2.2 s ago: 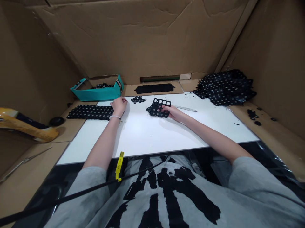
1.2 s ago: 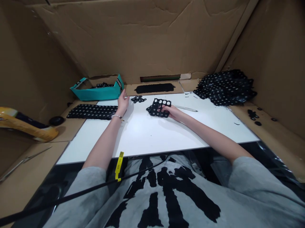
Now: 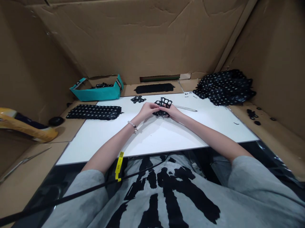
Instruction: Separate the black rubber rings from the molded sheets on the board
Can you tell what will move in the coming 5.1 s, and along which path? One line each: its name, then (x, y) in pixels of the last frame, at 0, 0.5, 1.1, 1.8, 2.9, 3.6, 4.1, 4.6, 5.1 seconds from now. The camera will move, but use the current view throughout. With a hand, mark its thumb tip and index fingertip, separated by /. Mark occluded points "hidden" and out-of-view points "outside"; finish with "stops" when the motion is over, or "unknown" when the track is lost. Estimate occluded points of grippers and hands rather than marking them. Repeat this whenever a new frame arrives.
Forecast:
right hand: (158, 108)/(160, 108) (159, 109)/(163, 109) (160, 111)/(163, 108) (163, 109)/(163, 106) (164, 111)/(162, 107) (166, 109)/(165, 103) (161, 110)/(162, 105) (160, 110)/(161, 105) (162, 111)/(164, 106)

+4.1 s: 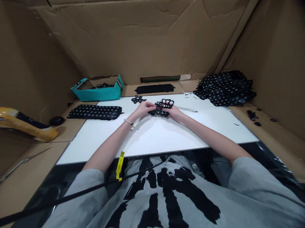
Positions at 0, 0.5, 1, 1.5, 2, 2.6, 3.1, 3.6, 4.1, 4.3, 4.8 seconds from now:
left hand: (157, 108)/(156, 109) (155, 106)/(154, 109) (131, 99)/(131, 98) (154, 109)/(156, 100) (156, 111)/(158, 108) (156, 108)/(160, 108) (157, 108)/(160, 109) (137, 95)/(138, 93) (136, 96)/(136, 96) (136, 96)/(136, 96) (160, 112)/(158, 110)
right hand: (162, 110)/(163, 105) (160, 110)/(161, 106) (162, 111)/(164, 106) (162, 110)/(162, 104) (168, 106)/(172, 98) (161, 109)/(163, 103) (163, 112)/(165, 109) (164, 112)/(165, 113) (162, 113)/(163, 113) (162, 113)/(162, 114) (161, 109)/(160, 111)

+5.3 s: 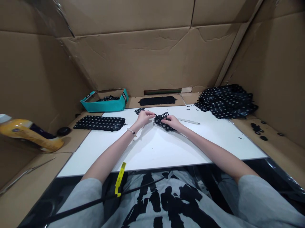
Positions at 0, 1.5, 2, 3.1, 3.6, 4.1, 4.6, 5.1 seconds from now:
left hand: (157, 116)/(155, 116) (161, 122)/(161, 121) (140, 113)/(140, 113) (140, 109)/(140, 108) (162, 123)/(161, 121) (139, 110)/(140, 110) (132, 115)/(131, 111) (134, 112)/(134, 112)

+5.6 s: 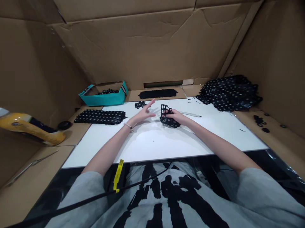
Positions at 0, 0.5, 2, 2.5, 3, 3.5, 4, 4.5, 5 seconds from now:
black perforated rubber sheet: (168, 117) (165, 112) (171, 122) stops
left hand: (155, 115)/(156, 101) (154, 115)/(154, 108) (150, 110)/(151, 111) (137, 106)/(136, 101) (160, 117)/(161, 115) (154, 110)/(153, 112) (137, 105)/(134, 100) (158, 119)/(156, 118) (154, 115)/(154, 110)
right hand: (165, 117)/(163, 115) (169, 111)/(167, 108) (159, 117)/(165, 119) (159, 117)/(163, 119) (161, 115)/(162, 117) (159, 116)/(163, 117) stops

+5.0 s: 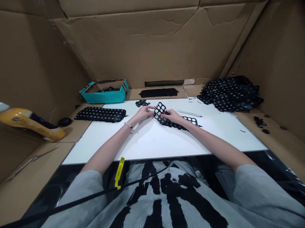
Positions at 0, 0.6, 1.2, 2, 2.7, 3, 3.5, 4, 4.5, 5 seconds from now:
left hand: (155, 113)/(154, 109) (135, 104)/(136, 101) (154, 114)/(153, 113) (157, 113)/(157, 113) (140, 103)/(140, 101) (162, 119)/(160, 116) (151, 110)/(149, 111) (137, 103)/(137, 99) (162, 118)/(161, 115) (141, 105)/(141, 105)

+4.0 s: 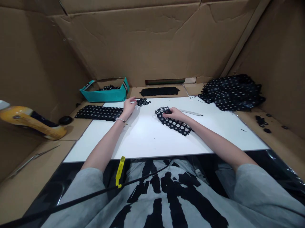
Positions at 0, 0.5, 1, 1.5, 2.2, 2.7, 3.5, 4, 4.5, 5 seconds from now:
black perforated rubber sheet: (173, 122) (174, 122) (172, 122) (172, 121) (171, 121) (170, 122) (170, 120) (169, 121) (169, 120) (167, 118)
small black rubber ring: hidden hidden hidden hidden hidden hidden (159, 112) (131, 103) stops
left hand: (138, 101)/(137, 98) (162, 117)/(162, 114) (141, 104)/(141, 104) (144, 102)/(144, 99) (159, 112)/(159, 112) (136, 103)/(135, 102) (160, 115)/(160, 113) (133, 102)/(133, 103) (140, 101)/(141, 99) (161, 114)/(162, 114)

